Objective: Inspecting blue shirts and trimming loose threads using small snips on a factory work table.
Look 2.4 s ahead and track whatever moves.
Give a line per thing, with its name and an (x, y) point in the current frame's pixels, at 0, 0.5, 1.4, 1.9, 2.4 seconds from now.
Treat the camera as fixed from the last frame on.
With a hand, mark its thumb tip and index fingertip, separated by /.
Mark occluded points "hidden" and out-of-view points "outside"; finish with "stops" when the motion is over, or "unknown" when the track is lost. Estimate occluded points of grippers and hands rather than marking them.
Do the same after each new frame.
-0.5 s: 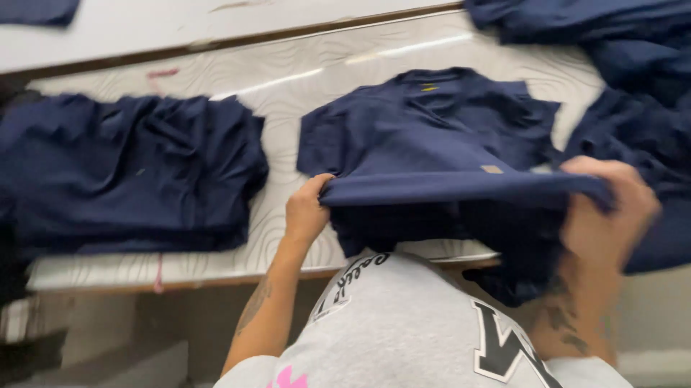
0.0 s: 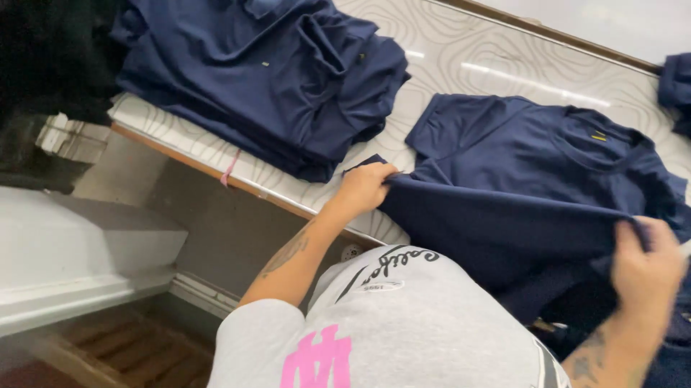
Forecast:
navy blue T-shirt: (529, 205) (470, 188) (460, 174) stops
navy blue T-shirt: (265, 75) (265, 75) (249, 90) (245, 85) (252, 85)
small thread snips: hidden hidden (291, 166) (287, 102) (281, 154)
left hand: (389, 188)/(398, 172) (362, 197)/(356, 174) (280, 162)/(285, 150) (294, 102)/(293, 101) (290, 144)/(291, 136)
right hand: (620, 228)/(625, 228) (438, 176)/(448, 163) (311, 109)/(312, 99) (317, 158)/(305, 154) (327, 85)/(328, 90)

